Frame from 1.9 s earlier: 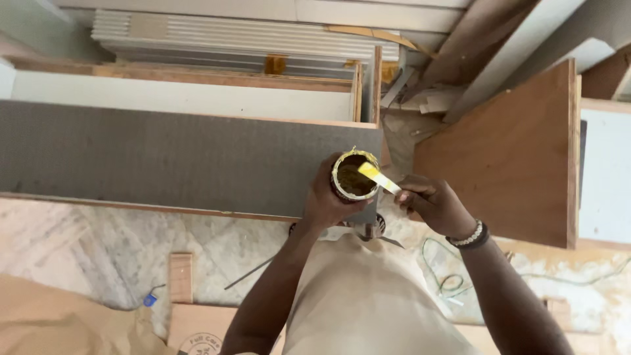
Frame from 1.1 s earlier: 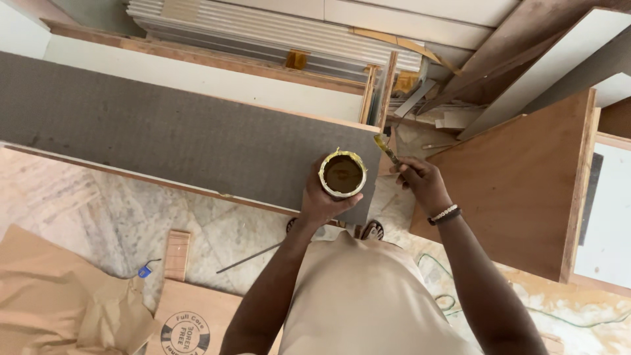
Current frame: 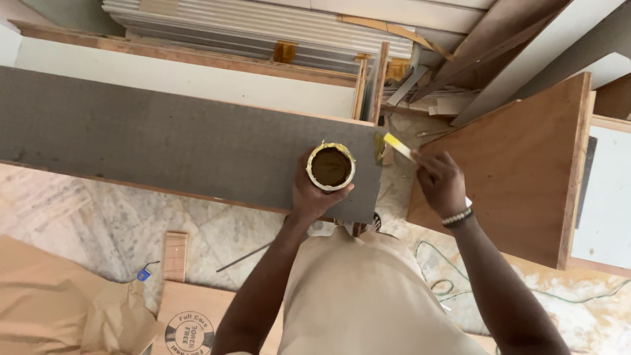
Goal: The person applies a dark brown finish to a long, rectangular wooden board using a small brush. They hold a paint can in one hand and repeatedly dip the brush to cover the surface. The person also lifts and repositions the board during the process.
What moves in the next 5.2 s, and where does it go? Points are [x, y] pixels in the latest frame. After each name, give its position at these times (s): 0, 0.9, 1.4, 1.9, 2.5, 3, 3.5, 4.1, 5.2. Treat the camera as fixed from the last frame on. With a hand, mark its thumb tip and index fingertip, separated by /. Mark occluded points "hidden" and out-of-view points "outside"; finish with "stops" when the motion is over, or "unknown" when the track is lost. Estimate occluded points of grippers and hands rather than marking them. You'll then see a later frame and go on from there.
thin flat applicator with yellow tip: [422, 164] [429, 146] [425, 145] [412, 156] [425, 173] [408, 166] [418, 213] [413, 184] [417, 176]
right hand: [422, 168]/[415, 153] [424, 146]/[415, 134] [425, 144]/[415, 134] [417, 156]/[404, 146] [426, 175]/[424, 173] [414, 169]/[402, 160] [419, 218]/[412, 208] [413, 184]/[402, 174] [413, 176]/[403, 165]

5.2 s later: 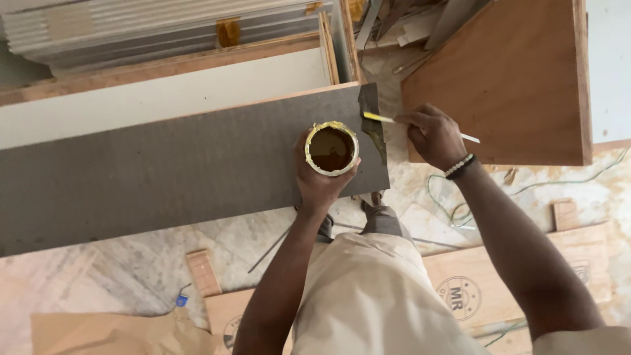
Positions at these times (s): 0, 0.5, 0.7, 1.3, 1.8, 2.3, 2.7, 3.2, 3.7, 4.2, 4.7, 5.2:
small open tin can: [331, 149] [333, 146] [330, 147] [328, 146] [325, 142] [326, 149] [329, 149] [331, 148] [326, 156] [312, 172] [271, 181] [272, 170]
thin flat applicator with yellow tip: [416, 126] [423, 183] [432, 191] [418, 161] [418, 214] [421, 162] [418, 197] [388, 200] [385, 226] [379, 211] [371, 228] [386, 202]
left hand: [357, 159]/[313, 131] [361, 159]/[316, 129] [360, 159]/[315, 131] [358, 157]/[318, 133] [355, 159]/[312, 127] [354, 168]/[320, 133] [357, 169]/[321, 132] [356, 172]/[320, 128] [354, 183]/[332, 145] [328, 201]/[316, 158] [285, 208]/[272, 167] [288, 200]/[276, 160]
right hand: [412, 128]/[399, 120] [419, 187]/[409, 176] [433, 194]/[424, 187] [409, 160]/[397, 155] [413, 216]/[405, 205] [414, 160]/[402, 151] [418, 197]/[406, 190] [383, 208]/[390, 193] [383, 234]/[387, 219] [379, 218]/[379, 205] [366, 235]/[371, 222] [384, 202]/[385, 190]

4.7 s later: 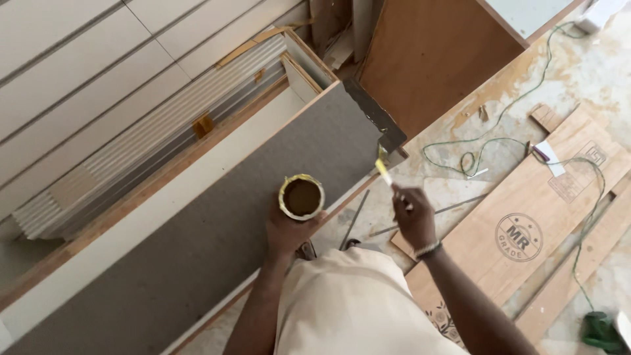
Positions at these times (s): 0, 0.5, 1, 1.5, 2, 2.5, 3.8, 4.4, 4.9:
small open tin can: [302, 198] [297, 189] [296, 184] [297, 185] [309, 179] [309, 182] [307, 181] stops
thin flat applicator with yellow tip: [396, 189] [393, 164] [375, 191] [401, 134] [393, 160] [377, 193] [387, 176] [376, 173] [382, 191]
left hand: [324, 212]/[296, 187] [323, 204]/[296, 181] [325, 201]/[295, 180] [324, 202]/[291, 180] [335, 197]/[303, 172] [334, 200]/[300, 174] [335, 198]/[300, 174] [336, 194]/[301, 171] [333, 194]/[297, 168]
right hand: [396, 197]/[394, 186] [392, 165]/[387, 157] [375, 198]/[372, 186] [397, 134]/[397, 129] [397, 163]/[389, 155] [378, 199]/[375, 188] [386, 184]/[384, 173] [375, 181]/[373, 170] [382, 198]/[380, 186]

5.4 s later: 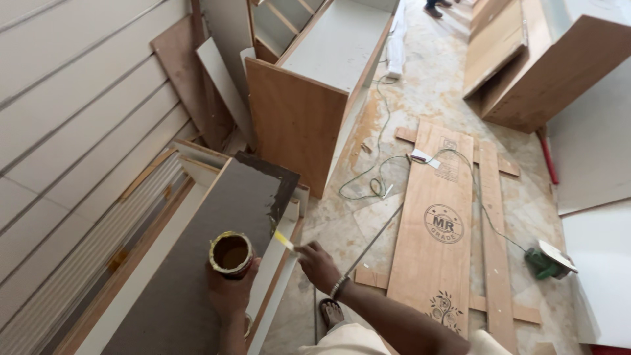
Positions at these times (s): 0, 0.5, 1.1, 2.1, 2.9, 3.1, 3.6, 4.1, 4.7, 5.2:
small open tin can: [231, 254] [233, 256] [238, 256] [236, 258] [237, 257] [236, 257] [231, 263] [224, 272] [229, 268] [233, 268]
thin flat applicator with yellow tip: [298, 252] [299, 224] [294, 236] [310, 189] [293, 227] [287, 237] [294, 265] [303, 218] [289, 245] [289, 281]
left hand: [260, 261]/[223, 254] [262, 260]/[226, 253] [264, 262]/[224, 251] [261, 263]/[227, 254] [263, 263]/[226, 253] [263, 265]/[226, 253] [258, 273]/[223, 264] [252, 277]/[219, 267] [256, 275]/[222, 266] [258, 276]/[223, 265]
right hand: [300, 259]/[295, 249] [301, 230]/[297, 224] [295, 238]/[289, 233] [314, 190]/[309, 185] [297, 227]/[290, 225] [290, 239]/[283, 235] [296, 273]/[293, 262] [305, 223]/[303, 215] [291, 248]/[285, 241] [295, 286]/[290, 275]

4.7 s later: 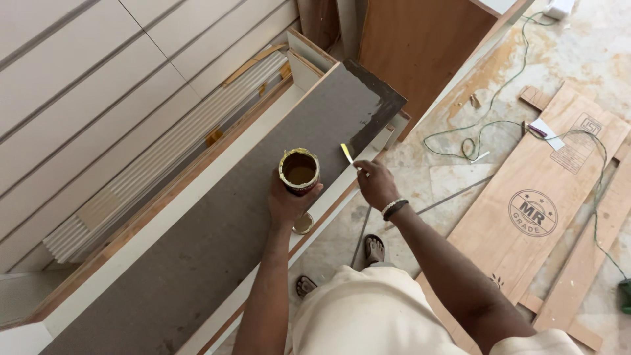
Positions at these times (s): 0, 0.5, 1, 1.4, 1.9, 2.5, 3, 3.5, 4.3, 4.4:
small open tin can: [299, 171] [303, 172] [300, 174] [300, 179] [294, 183] [301, 184] [304, 178] [298, 184] stops
thin flat applicator with yellow tip: [359, 169] [349, 202] [362, 172] [345, 183] [353, 204] [350, 192] [348, 217] [359, 188] [360, 181] [361, 181]
left hand: [322, 185]/[292, 167] [324, 187]/[294, 166] [322, 191]/[289, 166] [319, 196]/[289, 173] [317, 201]/[289, 179] [325, 201]/[295, 178] [323, 195]/[295, 174] [319, 203]/[288, 177] stops
right hand: [360, 171]/[355, 164] [353, 208]/[351, 197] [363, 175]/[359, 168] [345, 189]/[342, 178] [353, 211]/[352, 202] [352, 198]/[348, 189] [347, 226]/[348, 215] [357, 195]/[358, 184] [357, 184]/[357, 175] [357, 184]/[359, 175]

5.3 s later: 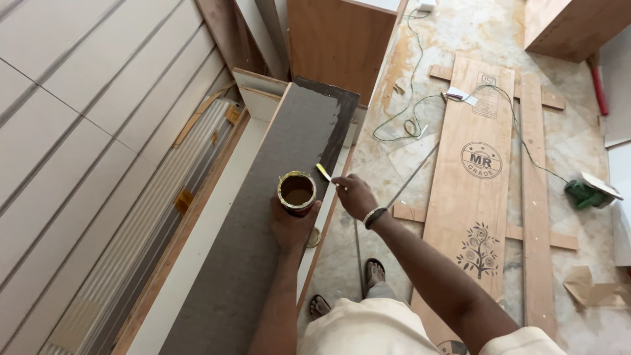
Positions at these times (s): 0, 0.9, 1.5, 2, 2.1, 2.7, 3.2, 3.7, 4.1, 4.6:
small open tin can: [297, 192] [299, 187] [285, 229] [295, 231] [257, 250] [193, 310] [228, 289] [230, 295] [226, 299] [241, 262]
thin flat applicator with yellow tip: [335, 184] [352, 209] [335, 202] [326, 183] [293, 184] [227, 229] [228, 262] [237, 266] [241, 273] [278, 251]
left hand: [320, 202]/[284, 189] [324, 198]/[289, 185] [308, 239]/[275, 226] [314, 249]/[277, 230] [281, 263]/[240, 255] [228, 310]/[183, 314] [256, 307]/[221, 294] [258, 307]/[217, 301] [256, 306]/[215, 299] [268, 269]/[230, 268]
right hand: [339, 187]/[334, 182] [356, 218]/[352, 208] [338, 205]/[332, 199] [296, 190]/[283, 187] [283, 195]/[271, 191] [238, 227]/[229, 223] [195, 272]/[189, 270] [238, 292]/[235, 296] [248, 274]/[240, 274] [291, 256]/[282, 249]

